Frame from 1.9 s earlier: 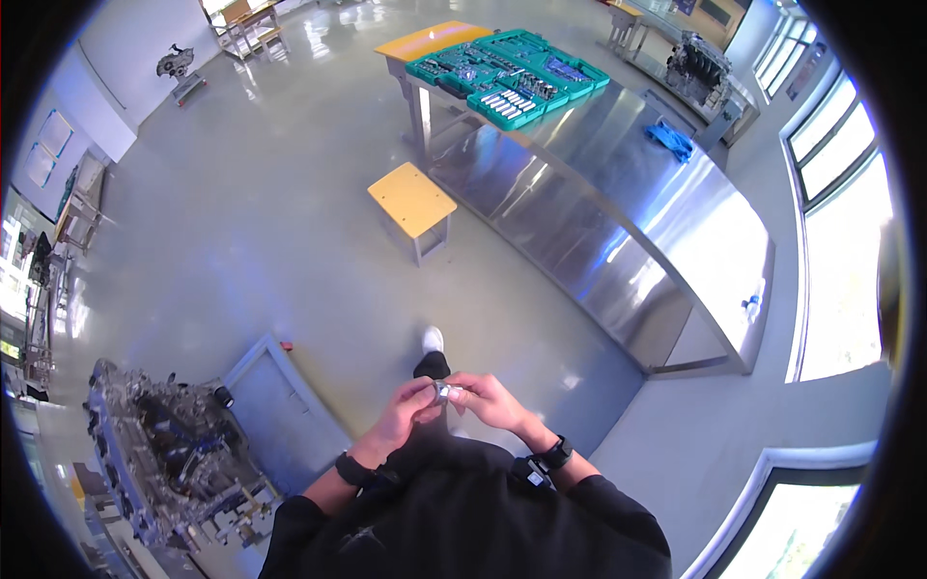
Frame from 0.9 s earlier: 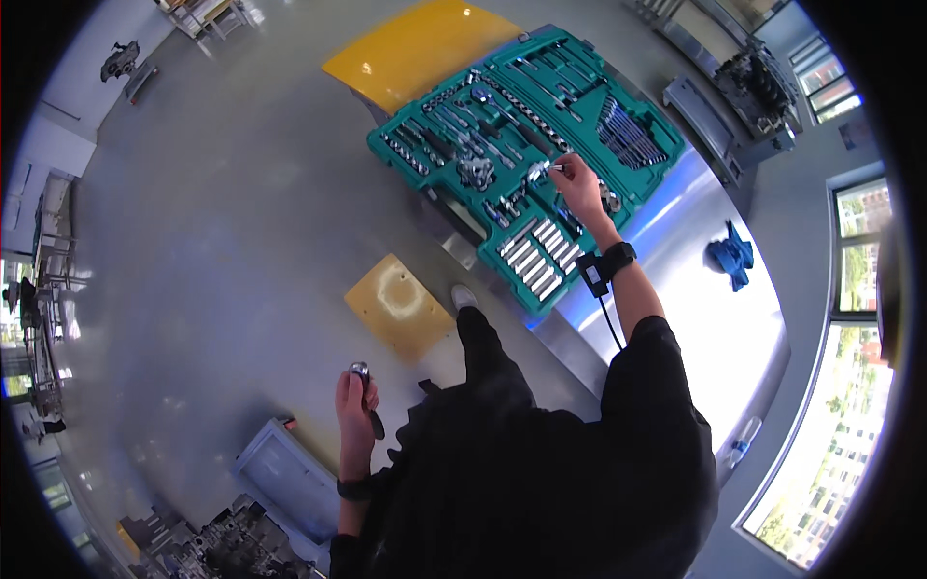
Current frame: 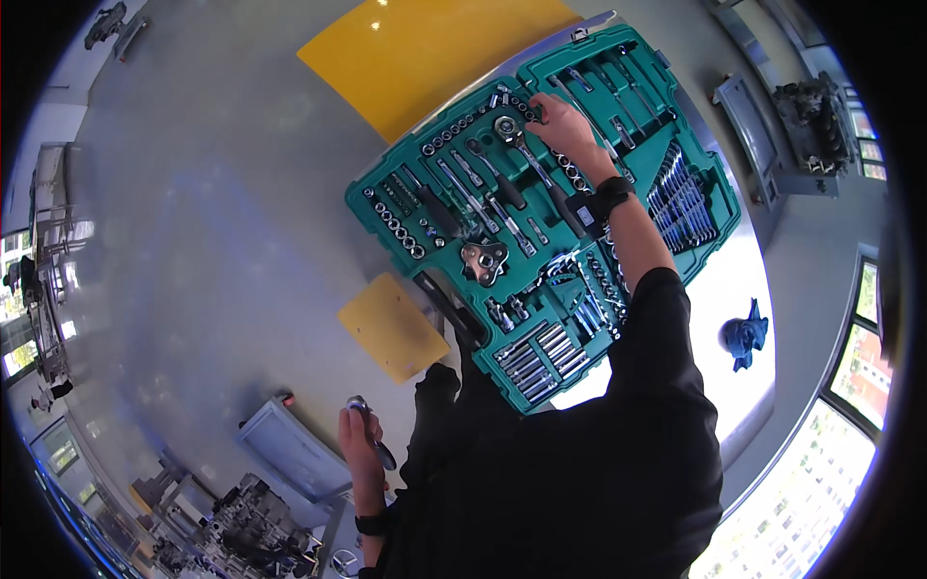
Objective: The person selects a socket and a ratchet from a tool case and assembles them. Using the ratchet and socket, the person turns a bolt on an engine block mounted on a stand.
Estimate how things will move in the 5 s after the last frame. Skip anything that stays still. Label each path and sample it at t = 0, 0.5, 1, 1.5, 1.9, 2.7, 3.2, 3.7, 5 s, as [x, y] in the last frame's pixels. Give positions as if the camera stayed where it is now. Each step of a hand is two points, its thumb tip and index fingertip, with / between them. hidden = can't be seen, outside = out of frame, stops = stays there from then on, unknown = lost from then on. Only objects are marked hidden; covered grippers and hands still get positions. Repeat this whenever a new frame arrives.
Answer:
medium chrome ratchet with black grip: [369, 431] [379, 455] [387, 510] outside outside outside outside [432, 498] [523, 172]
short chrome socket: hidden [527, 99] [389, 446] outside outside outside outside [528, 511] [628, 449]
left hand: [353, 410]/[365, 416] [355, 434]/[368, 438] [369, 502]/[382, 497] outside outside outside outside [439, 475]/[440, 471] [496, 135]/[474, 124]
right hand: [533, 123]/[536, 112] [527, 97]/[531, 94] [392, 435]/[384, 434] outside outside outside outside [535, 509]/[528, 511] [636, 451]/[631, 446]

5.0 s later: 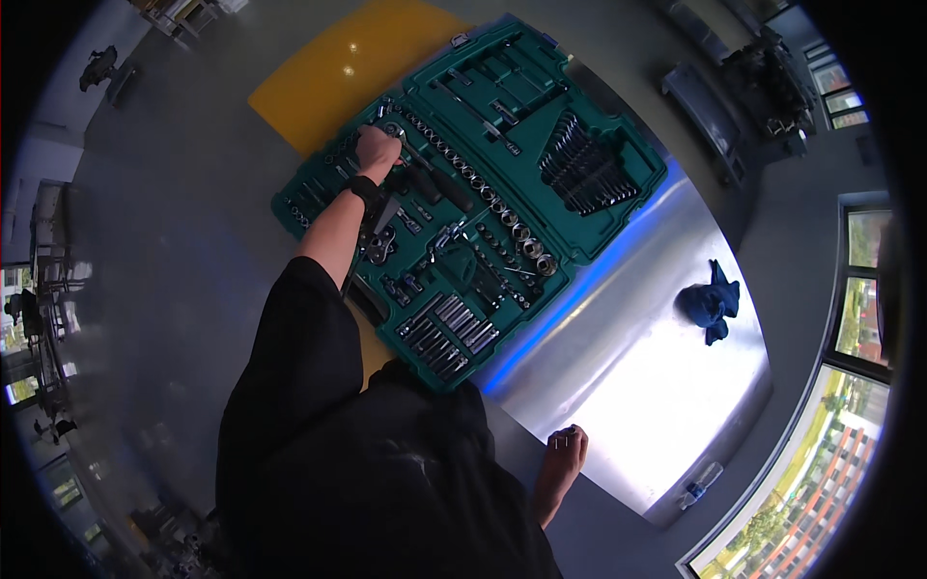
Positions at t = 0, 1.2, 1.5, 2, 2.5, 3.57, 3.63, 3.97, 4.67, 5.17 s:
small chrome ratchet with black grip: [388, 175] [388, 175] [388, 175] [375, 157] [378, 323] outside outside outside [392, 481] [373, 200]
short chrome socket: [571, 431] [557, 428] [559, 424] [554, 415] [536, 383] outside outside outside [487, 433] [595, 385]
left hand: [391, 140]/[375, 135] [353, 136]/[350, 129] [364, 140]/[342, 139] [374, 132]/[368, 146] [388, 266]/[420, 269] outside outside outside [380, 452]/[395, 456] [361, 178]/[370, 190]
right hand: [580, 434]/[574, 428] [565, 431]/[558, 425] [570, 425]/[561, 421] [565, 415]/[557, 410] [544, 386]/[542, 376] outside outside outside [497, 435]/[491, 427] [600, 389]/[599, 383]

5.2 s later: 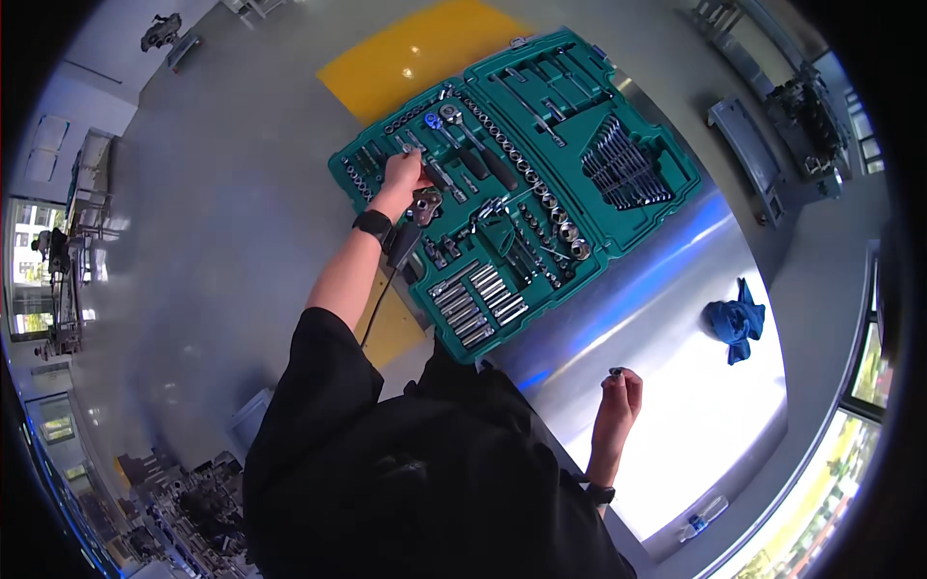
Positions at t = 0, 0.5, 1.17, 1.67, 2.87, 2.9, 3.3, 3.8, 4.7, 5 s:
medium chrome ratchet with black grip: [456, 146] [456, 146] [462, 151] [465, 126] [294, 558] [293, 567] outside outside outside outside
small chrome ratchet with black grip: [426, 168] [440, 150] [447, 150] [447, 150] hidden hidden hidden hidden hidden hidden
short chrome socket: [616, 372] [609, 368] [591, 392] [583, 394] [361, 532] [356, 540] outside outside outside hidden
left hand: [417, 149]/[424, 162] [433, 133]/[432, 153] [445, 146]/[454, 139] [456, 135]/[461, 130] [287, 527]/[309, 522] [286, 538]/[306, 532] outside outside outside outside
right hand: [620, 377]/[620, 371] [613, 374]/[614, 366] [596, 400]/[597, 392] [588, 401]/[591, 394] [367, 535]/[356, 530] [362, 544]/[351, 540] outside outside outside outside

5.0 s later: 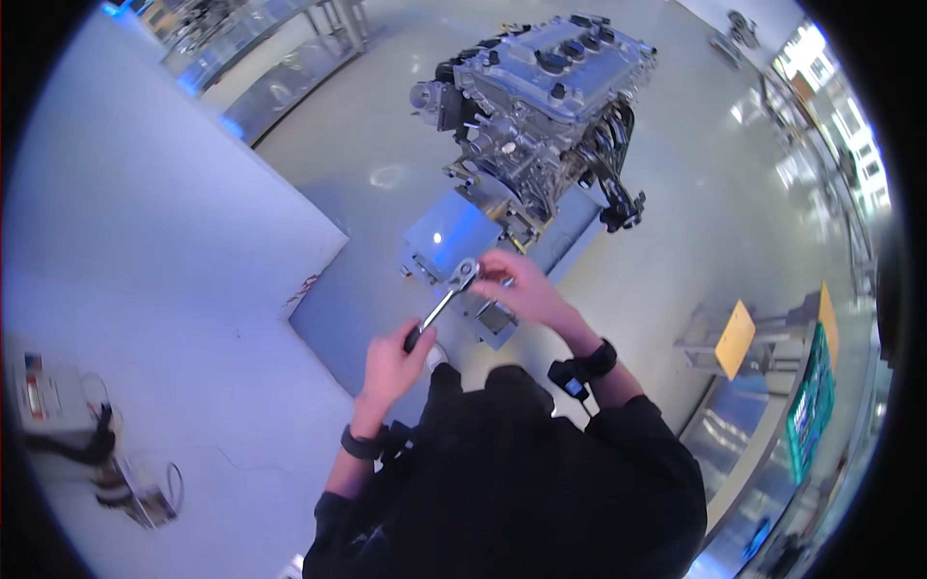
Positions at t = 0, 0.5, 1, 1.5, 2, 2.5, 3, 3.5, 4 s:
medium chrome ratchet with black grip: [440, 305] [440, 193] [482, 110] [470, 85] [478, 80] [476, 97] [470, 79] stops
left hand: [431, 332]/[422, 333] [426, 224]/[440, 214] [466, 134]/[473, 128] [445, 89]/[455, 95] [458, 80]/[462, 85] [466, 101]/[466, 118] [459, 77]/[458, 92] [460, 75]/[459, 90] [457, 83]/[454, 98]
right hand: [479, 288]/[474, 269] [484, 169]/[484, 156] [522, 102]/[529, 89] [525, 104]/[527, 92] [521, 107]/[534, 101] [515, 106]/[531, 100] [505, 99]/[523, 80] [501, 96]/[502, 84] [516, 105]/[529, 88]

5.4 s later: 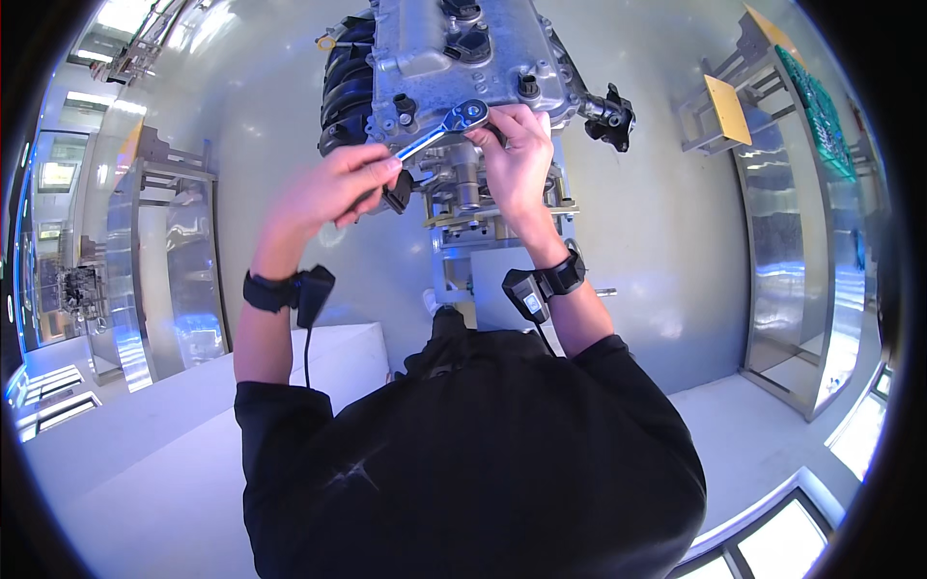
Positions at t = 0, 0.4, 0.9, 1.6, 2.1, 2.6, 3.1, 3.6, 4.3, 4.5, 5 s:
medium chrome ratchet with black grip: [413, 148] [449, 185] [450, 182] [406, 140] [409, 158] [408, 157] [484, 193] [408, 144] [504, 189] [526, 178] [503, 194]
left hand: [396, 164]/[389, 190] [450, 200]/[456, 231] [450, 196]/[455, 225] [394, 153]/[366, 186] [407, 191]/[385, 203] [407, 193]/[380, 200] [507, 219]/[508, 221] [404, 172]/[380, 189] [538, 228]/[531, 224] [556, 225]/[533, 185] [525, 256]/[510, 238]
right hand: [472, 133]/[478, 114] [471, 134]/[475, 114] [472, 136]/[474, 115] [460, 131]/[472, 114] [453, 132]/[462, 118] [460, 135]/[464, 118] [460, 127]/[479, 111] [466, 131]/[475, 112] [474, 125]/[482, 114] [488, 113]/[494, 101] [502, 125]/[522, 108]

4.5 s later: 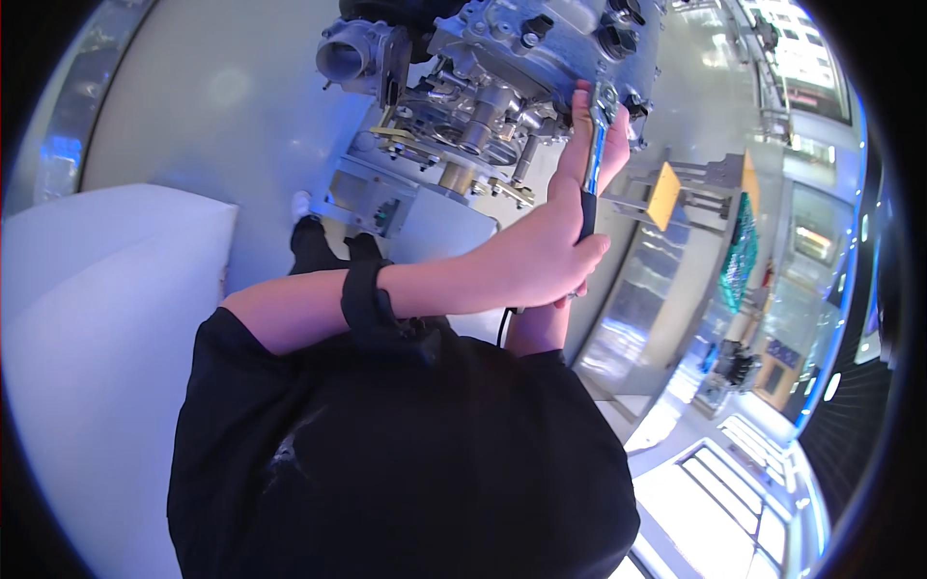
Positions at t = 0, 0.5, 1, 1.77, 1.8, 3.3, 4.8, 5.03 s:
medium chrome ratchet with black grip: [591, 181] [585, 187] [588, 183] [501, 136] [501, 136] [389, 102] outside outside
short chrome socket: hidden [598, 117] [602, 113] [564, 95] [565, 97] hidden hidden hidden
left hand: [601, 241]/[582, 186] [574, 256]/[557, 227] [568, 265]/[557, 228] [483, 190]/[496, 160] [481, 192]/[497, 161] [370, 133]/[352, 134] outside outside
right hand: [572, 92]/[585, 88] [572, 110]/[600, 113] [580, 112]/[592, 111] [576, 111]/[587, 100] [576, 111]/[586, 101] [480, 89]/[506, 82] [496, 123]/[505, 120] [498, 128]/[506, 124]

